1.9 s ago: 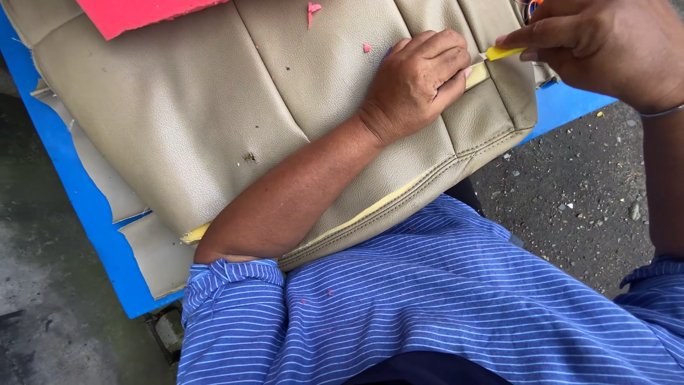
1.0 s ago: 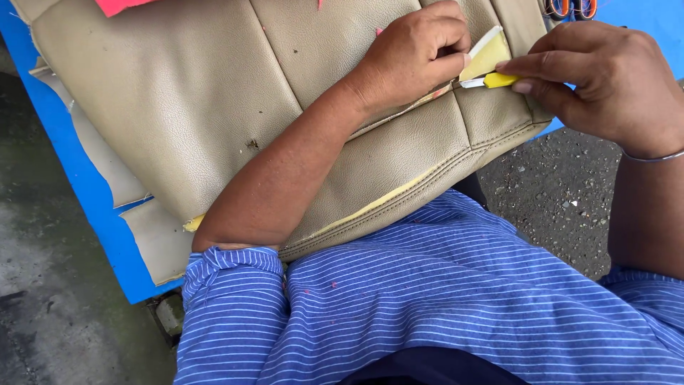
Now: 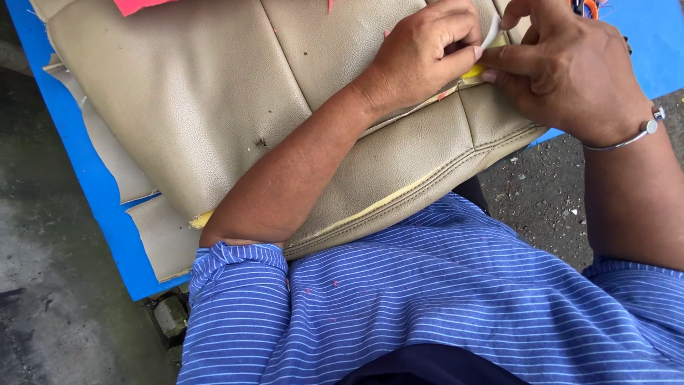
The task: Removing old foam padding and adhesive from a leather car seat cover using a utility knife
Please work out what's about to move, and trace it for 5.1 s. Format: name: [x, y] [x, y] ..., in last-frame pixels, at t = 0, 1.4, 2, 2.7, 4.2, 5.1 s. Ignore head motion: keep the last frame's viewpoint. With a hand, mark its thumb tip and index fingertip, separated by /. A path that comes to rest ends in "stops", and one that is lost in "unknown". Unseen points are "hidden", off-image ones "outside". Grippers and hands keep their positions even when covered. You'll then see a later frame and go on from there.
yellow utility knife: [473, 72] [456, 83] [476, 50] hidden [458, 107] [338, 100]
beige leather seat cover: [306, 105] [309, 122] [306, 111] [305, 107] [318, 116] [309, 117]
left hand: [475, 48]/[462, 52] [448, 30]/[435, 25] [437, 47]/[437, 48] [426, 30]/[420, 38] [378, 119]/[380, 95] [355, 42]/[357, 44]
right hand: [496, 64]/[483, 53] [481, 79]/[458, 67] [497, 35]/[477, 28] unknown

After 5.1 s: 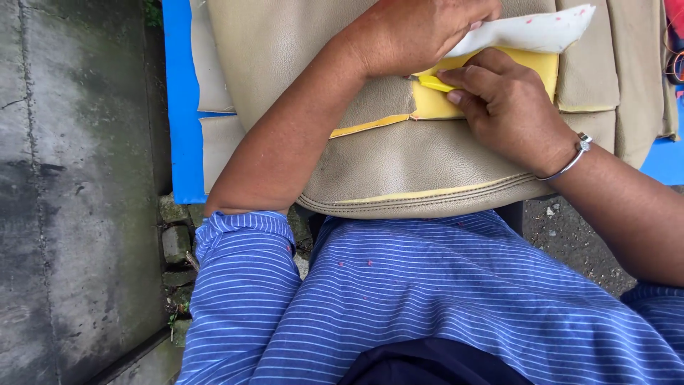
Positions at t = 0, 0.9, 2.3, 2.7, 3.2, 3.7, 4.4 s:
yellow utility knife: [436, 82] [441, 76] [438, 41] [437, 65] [429, 48] [413, 110] [303, 144]
left hand: [479, 30]/[480, 33] [472, 20]/[498, 8] [380, 74]/[376, 72] [381, 58]/[380, 59] [377, 74]/[383, 72] [301, 103]/[295, 98] [269, 127]/[275, 105]
right hand: [456, 94]/[442, 74] [455, 88]/[445, 68] [446, 51]/[435, 34] [449, 67]/[433, 54] [449, 52]/[432, 42] [434, 106]/[409, 89] [337, 141]/[311, 127]

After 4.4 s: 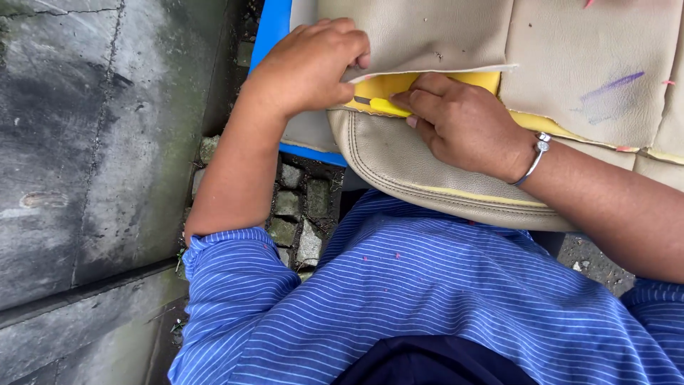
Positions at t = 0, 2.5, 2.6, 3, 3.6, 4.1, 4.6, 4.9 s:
yellow utility knife: [389, 107] outside stops
beige leather seat cover: [502, 86] hidden [517, 77] [524, 69] [530, 60] [533, 62] [511, 63] [504, 63]
red foam block: hidden [662, 221] [641, 217] [662, 195] [605, 197] [625, 192] [625, 192] [603, 192]
right hand: [412, 119]/[391, 97] [625, 273]/[673, 156] [592, 232]/[640, 133] [616, 168]/[681, 80] [552, 156]/[643, 79] [657, 57]/[652, 55] outside/[674, 27] [576, 25]/[583, 30]

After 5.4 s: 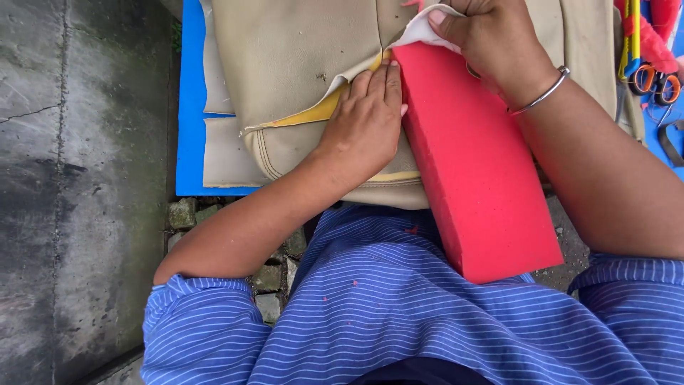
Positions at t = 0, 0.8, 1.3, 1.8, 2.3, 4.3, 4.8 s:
beige leather seat cover: [385, 73] [384, 82] [379, 91] [385, 88] [388, 99] [384, 101] [381, 100]
red foam block: [479, 163] [479, 163] [467, 173] [554, 172] [561, 175] hidden hidden
left hand: [403, 109]/[395, 63] [395, 124]/[388, 103] [398, 49]/[410, 51] [400, 20]/[390, 26] [394, 129]/[404, 106] [414, 133]/[420, 99] [421, 91]/[419, 86]
right hand: [432, 15]/[424, 23] [415, 51]/[426, 50] [429, 167]/[443, 89] [565, 145]/[542, 62] [568, 147]/[555, 64] unknown

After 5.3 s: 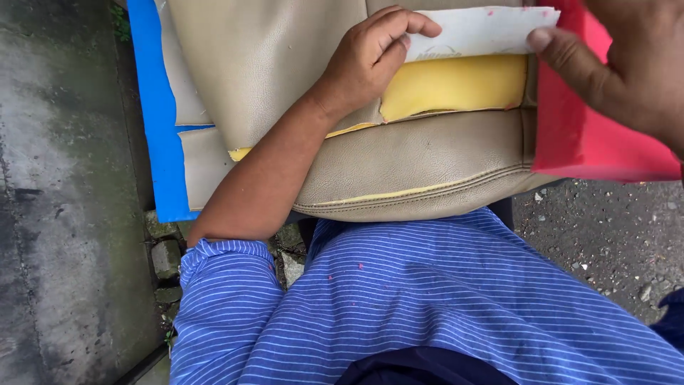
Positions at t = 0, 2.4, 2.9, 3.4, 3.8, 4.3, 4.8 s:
yellow utility knife: [668, 13] [668, 13] [570, 57] [493, 92] [442, 115] [464, 113] [443, 109]
beige leather seat cover: [381, 86] [385, 68] [387, 73] [388, 87] [384, 87] [383, 91] [381, 85]
left hand: [401, 42]/[433, 31] [427, 111]/[423, 94] [431, 91]/[420, 89] [434, 74]/[430, 73] [433, 67]/[426, 71] [430, 52]/[424, 58] [429, 45]/[424, 51]

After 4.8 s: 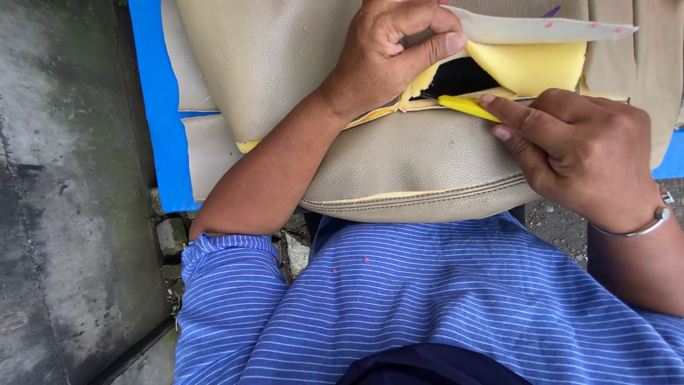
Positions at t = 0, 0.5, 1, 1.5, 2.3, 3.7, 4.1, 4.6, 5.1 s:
yellow utility knife: [468, 108] [539, 135] [555, 127] [562, 106] [610, 122] [657, 69] [629, 38] [654, 42] [447, 107]
beige leather seat cover: [404, 80] [407, 76] [404, 77] [409, 73] [409, 71] [419, 61] [420, 62] [410, 67] [408, 78]
left hand: [463, 38]/[456, 45] [511, 94]/[547, 70] [505, 76]/[494, 82] [519, 65]/[510, 69] [546, 64]/[553, 54] [540, 47]/[548, 35] [544, 56]/[556, 45] [468, 93]/[504, 68] [481, 28]/[475, 35]
right hand: [506, 124]/[492, 98] [574, 153]/[561, 127] [582, 148]/[571, 119] [593, 122]/[582, 99] [648, 135]/[632, 109] [682, 66]/[670, 38] [663, 35]/[645, 14] [679, 46]/[666, 20] [476, 118]/[453, 94]

